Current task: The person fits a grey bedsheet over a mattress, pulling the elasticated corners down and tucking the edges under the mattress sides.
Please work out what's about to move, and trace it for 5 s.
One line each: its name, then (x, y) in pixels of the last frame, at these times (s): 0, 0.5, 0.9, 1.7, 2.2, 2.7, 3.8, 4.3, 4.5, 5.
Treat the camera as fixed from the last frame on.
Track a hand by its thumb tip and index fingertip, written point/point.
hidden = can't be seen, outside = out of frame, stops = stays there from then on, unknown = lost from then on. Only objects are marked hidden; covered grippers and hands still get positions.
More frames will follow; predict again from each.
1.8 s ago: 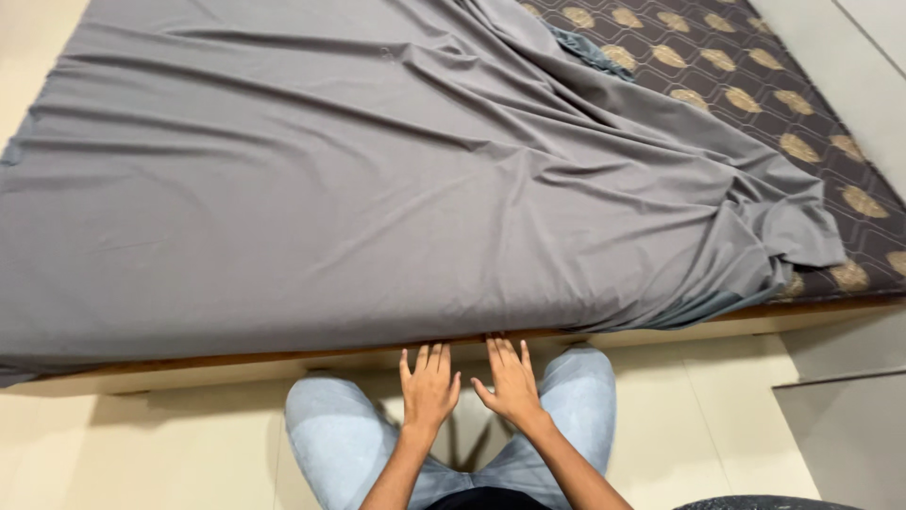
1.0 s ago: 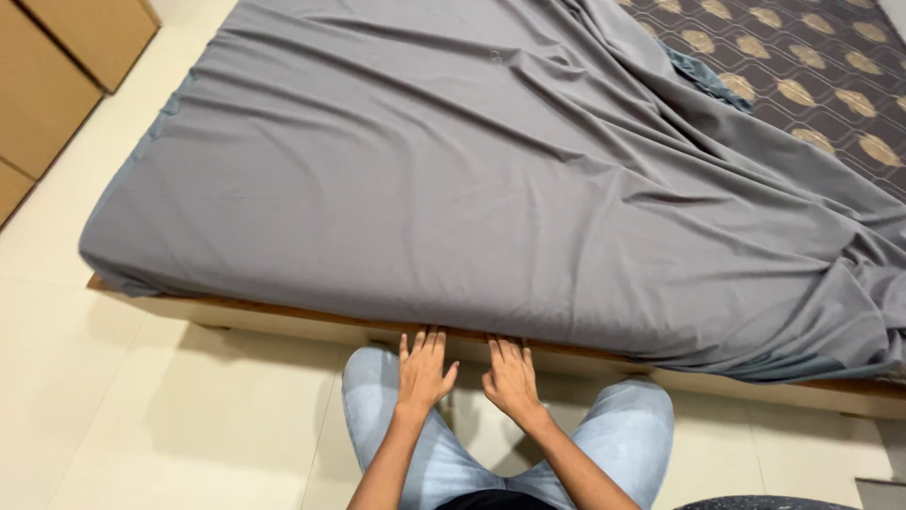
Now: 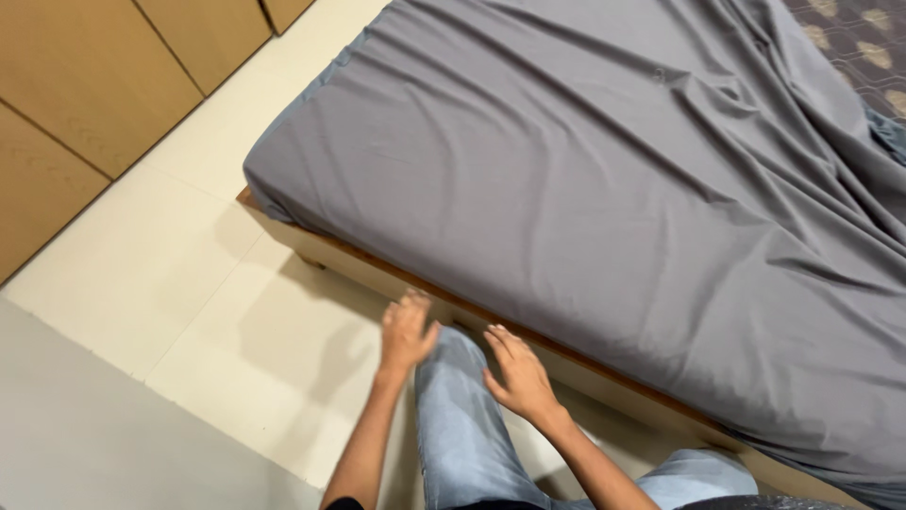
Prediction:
grey fitted bedsheet: (609, 213) (586, 187) (583, 182) (559, 167) (564, 166) (571, 180) (613, 194) (658, 197) (664, 194) (680, 196)
left hand: (438, 327)/(428, 298) (344, 266)/(325, 236) (351, 260)/(338, 237) (286, 230)/(268, 217) (256, 177)/(273, 200) (391, 180)/(376, 157) (512, 217)/(482, 183) (719, 291)/(710, 242) (715, 286)/(709, 240) (717, 276)/(719, 232)
right hand: (490, 369)/(493, 331) (416, 341)/(425, 288) (419, 347)/(431, 290) (417, 283)/(390, 227) (421, 286)/(392, 228) (415, 285)/(399, 228) (845, 386)/(889, 370) (881, 394)/outside (882, 395)/outside outside

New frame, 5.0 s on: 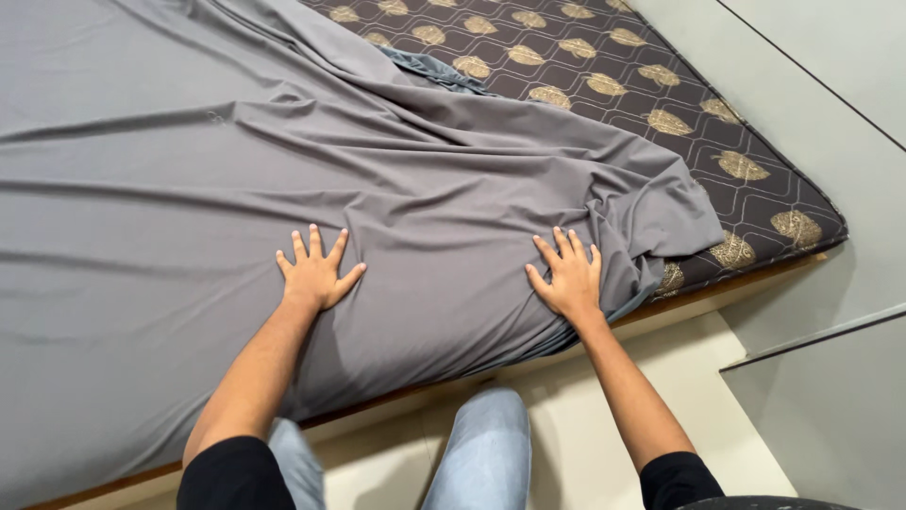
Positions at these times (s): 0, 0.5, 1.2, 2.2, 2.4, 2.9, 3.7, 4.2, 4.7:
grey fitted bedsheet: (283, 227) (298, 203) (305, 185) (272, 178) (262, 190) (258, 186) (273, 189) (300, 208) (299, 222)
left hand: (364, 269)/(343, 230) (413, 202)/(388, 171) (436, 188)/(402, 161) (429, 191)/(407, 163) (427, 192)/(406, 163) (424, 194)/(404, 163) (423, 199)/(403, 167) (425, 204)/(405, 170) (454, 254)/(429, 223)
right hand: (529, 269)/(536, 236) (537, 266)/(543, 233) (515, 214)/(527, 201) (453, 127)/(472, 105) (449, 126)/(463, 116) (420, 117)/(432, 96) (505, 164)/(516, 135) (591, 218)/(610, 191) (602, 206)/(614, 176)

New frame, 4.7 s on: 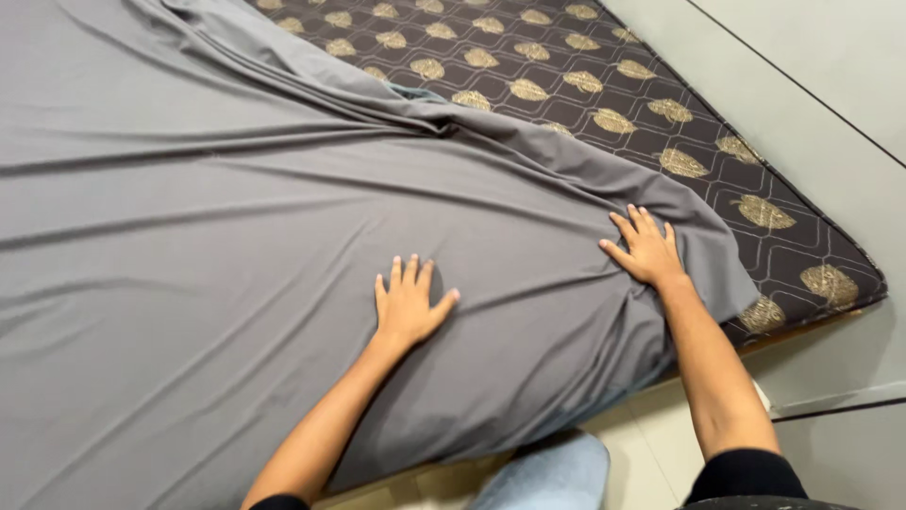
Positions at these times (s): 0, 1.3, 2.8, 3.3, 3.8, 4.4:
grey fitted bedsheet: (283, 262) (298, 245) (282, 246) (350, 248) (382, 242) (463, 228)
left hand: (453, 297)/(425, 263) (447, 335)/(426, 290) (449, 311)/(429, 275) (445, 315)/(419, 279) (429, 315)/(401, 277) (653, 208)/(656, 179)
right hand: (605, 245)/(616, 214) (607, 228)/(612, 226) (532, 338)/(544, 330) (772, 260)/(787, 274) (766, 273)/(760, 274) (793, 274)/(780, 284)

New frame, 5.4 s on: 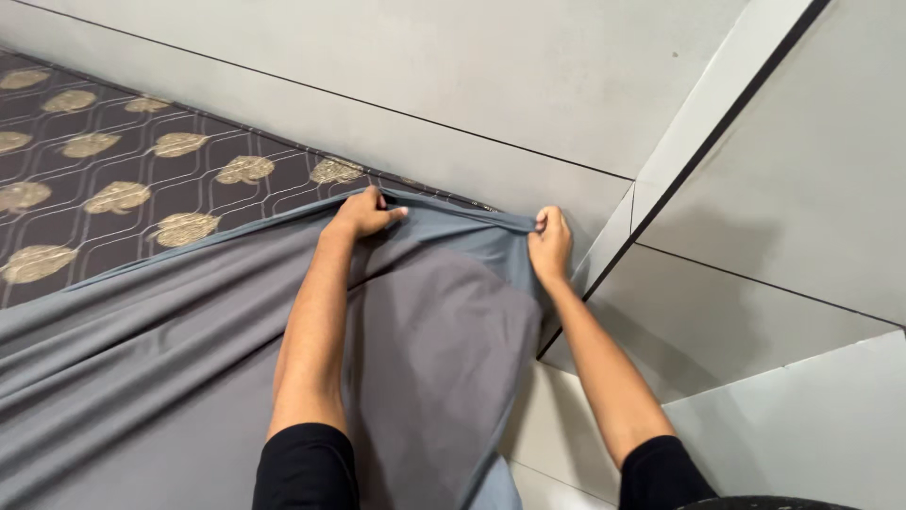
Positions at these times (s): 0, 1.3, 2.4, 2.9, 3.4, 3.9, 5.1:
grey fitted bedsheet: (241, 375) (269, 353) (169, 431) (154, 509) outside outside outside
left hand: (403, 213)/(377, 206) (387, 180)/(361, 179) (402, 287)/(399, 273) (429, 326)/(424, 273) (402, 265)/(394, 250) (405, 252)/(402, 237) (407, 260)/(398, 247)
right hand: (537, 233)/(541, 222) (536, 263)/(536, 263) (446, 282)/(413, 278) (447, 283)/(431, 264) (436, 281)/(442, 281) (435, 309)/(443, 319) (511, 307)/(497, 293)

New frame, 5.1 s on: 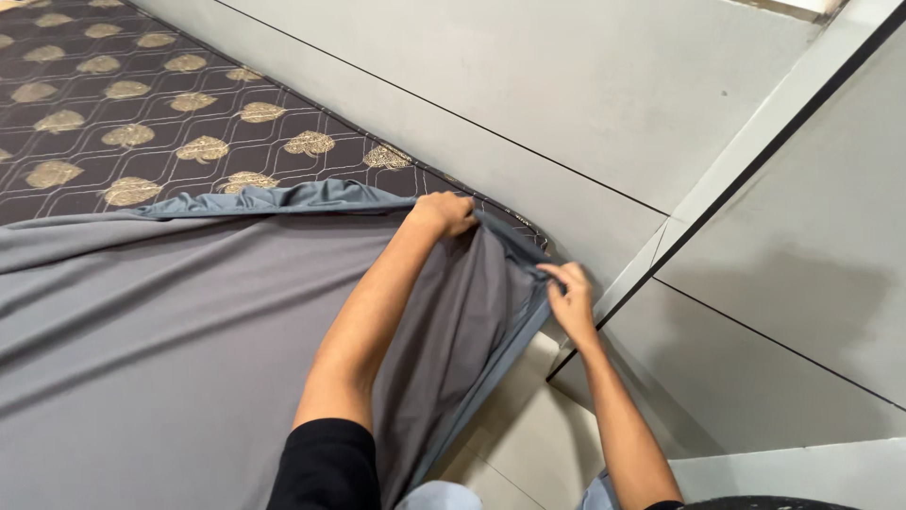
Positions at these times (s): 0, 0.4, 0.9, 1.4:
grey fitted bedsheet: (234, 347) (254, 329) (272, 303) (295, 286)
left hand: (474, 219)/(469, 210) (449, 182)/(448, 179) (460, 169)/(462, 170) (475, 164)/(447, 146)
right hand: (551, 284)/(542, 268) (541, 238)/(535, 228) (547, 254)/(552, 234) (545, 253)/(542, 248)

